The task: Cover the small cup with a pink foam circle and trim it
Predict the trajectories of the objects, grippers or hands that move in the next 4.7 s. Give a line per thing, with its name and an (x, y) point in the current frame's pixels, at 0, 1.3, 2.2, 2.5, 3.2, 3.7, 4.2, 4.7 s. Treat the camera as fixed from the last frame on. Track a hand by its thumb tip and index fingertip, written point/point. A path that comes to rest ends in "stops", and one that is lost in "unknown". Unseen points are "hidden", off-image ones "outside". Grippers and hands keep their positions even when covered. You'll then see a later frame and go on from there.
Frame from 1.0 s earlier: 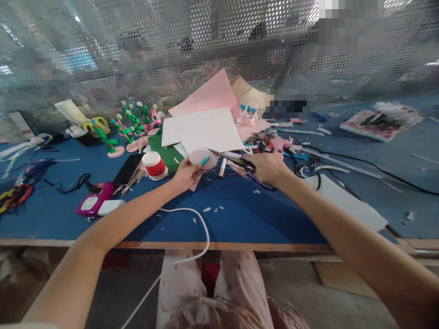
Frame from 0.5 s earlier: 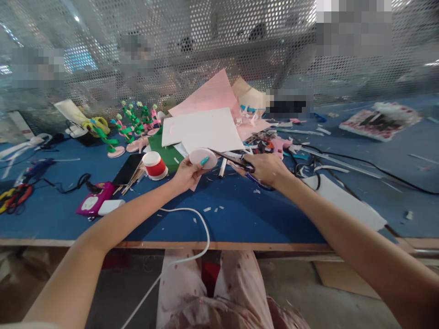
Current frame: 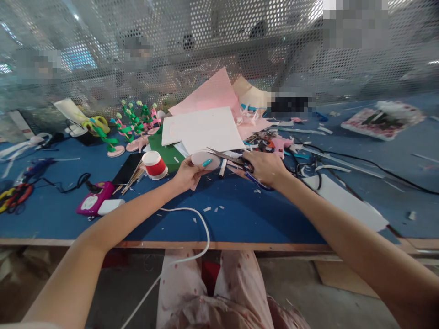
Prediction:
pink foam circle: (205, 161) (207, 162) (206, 161) (205, 161) (205, 161) (203, 154) (198, 151) (205, 161)
dark-handled metal scissors: (238, 161) (237, 162) (236, 162) (237, 163) (237, 162) (246, 151) (242, 153) (240, 156)
left hand: (209, 164)/(205, 155) (210, 165)/(204, 157) (209, 164)/(203, 157) (209, 165)/(202, 158) (209, 164)/(201, 158) (206, 159)/(201, 154) (199, 156)/(200, 149) (205, 162)/(200, 149)
right hand: (233, 167)/(243, 162) (232, 167)/(241, 162) (232, 167)/(241, 162) (234, 168)/(242, 163) (233, 167)/(243, 162) (240, 154)/(251, 154) (237, 156)/(252, 151) (234, 158)/(249, 155)

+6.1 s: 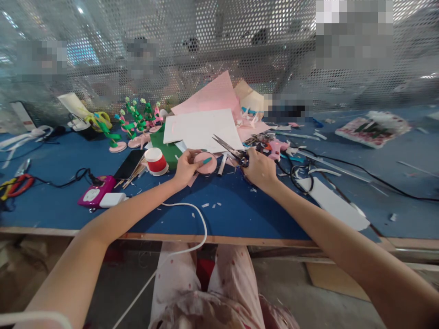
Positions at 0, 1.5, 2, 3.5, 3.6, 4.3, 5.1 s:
pink foam circle: (205, 163) (207, 158) (206, 155) stops

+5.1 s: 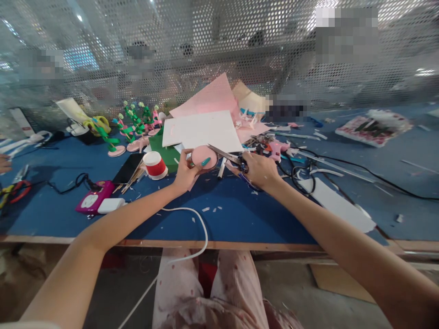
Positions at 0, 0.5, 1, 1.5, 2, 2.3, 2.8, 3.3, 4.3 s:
left hand: (208, 162)/(194, 154) (208, 162)/(193, 154) (207, 161)/(193, 154) (208, 162)/(193, 155) (207, 162)/(193, 154) (208, 162)/(193, 154) (208, 162)/(193, 154) (208, 163)/(193, 153) (199, 159)/(197, 151)
right hand: (230, 165)/(242, 161) (230, 165)/(242, 162) (229, 166)/(242, 160) (228, 167)/(241, 161) (229, 166)/(242, 162) (229, 166)/(242, 160) (227, 168)/(241, 161) (228, 167)/(241, 162) (235, 155)/(247, 156)

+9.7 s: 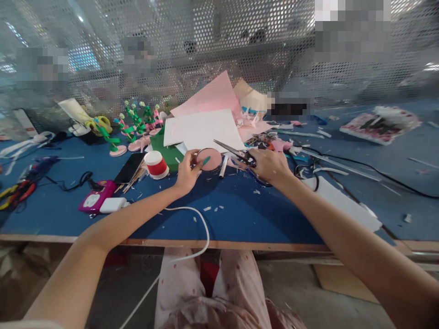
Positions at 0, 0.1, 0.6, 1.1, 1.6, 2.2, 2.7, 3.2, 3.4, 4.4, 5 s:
pink foam circle: (209, 160) (209, 158) (209, 160) (208, 162) (208, 162) (207, 160) (208, 163) (209, 164) (209, 165) (201, 155) (205, 156)
dark-handled metal scissors: (243, 155) (244, 156) (241, 158) (241, 159) (241, 159) (240, 159) (241, 159) (241, 159) (242, 159) (255, 147) (245, 153)
left hand: (205, 161)/(199, 153) (205, 160)/(201, 151) (208, 161)/(202, 149) (207, 161)/(201, 152) (206, 161)/(201, 152) (202, 162)/(201, 152) (202, 162)/(203, 152) (203, 163)/(205, 152) (203, 163)/(202, 154) (203, 157)/(195, 144) (213, 170)/(197, 147)
right hand: (236, 159)/(248, 158) (237, 159)/(250, 157) (235, 163)/(247, 159) (235, 164)/(247, 161) (234, 164)/(247, 159) (234, 163)/(247, 158) (233, 165)/(246, 157) (233, 165)/(246, 158) (234, 165)/(246, 159) (248, 152)/(267, 153) (236, 153)/(244, 149)

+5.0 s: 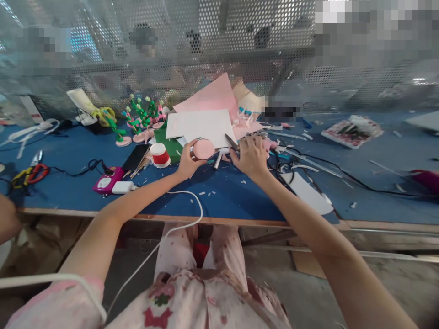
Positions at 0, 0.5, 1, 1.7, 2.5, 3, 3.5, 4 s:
pink foam circle: (204, 149) (203, 150) (207, 153) (206, 151) (208, 154) (209, 159) (210, 158) (210, 167)
left hand: (210, 161)/(197, 141) (210, 162)/(195, 145) (212, 166)/(201, 146) (211, 164)/(199, 144) (209, 165)/(204, 144) (210, 163)/(209, 148) (208, 156)/(208, 146) (207, 160)/(210, 157)
right hand: (230, 148)/(237, 145) (212, 148)/(218, 159) (215, 148)/(218, 154) (215, 159)/(211, 147) (212, 156)/(216, 155) (209, 156)/(217, 167) (205, 165)/(215, 166) (218, 151)/(219, 162)

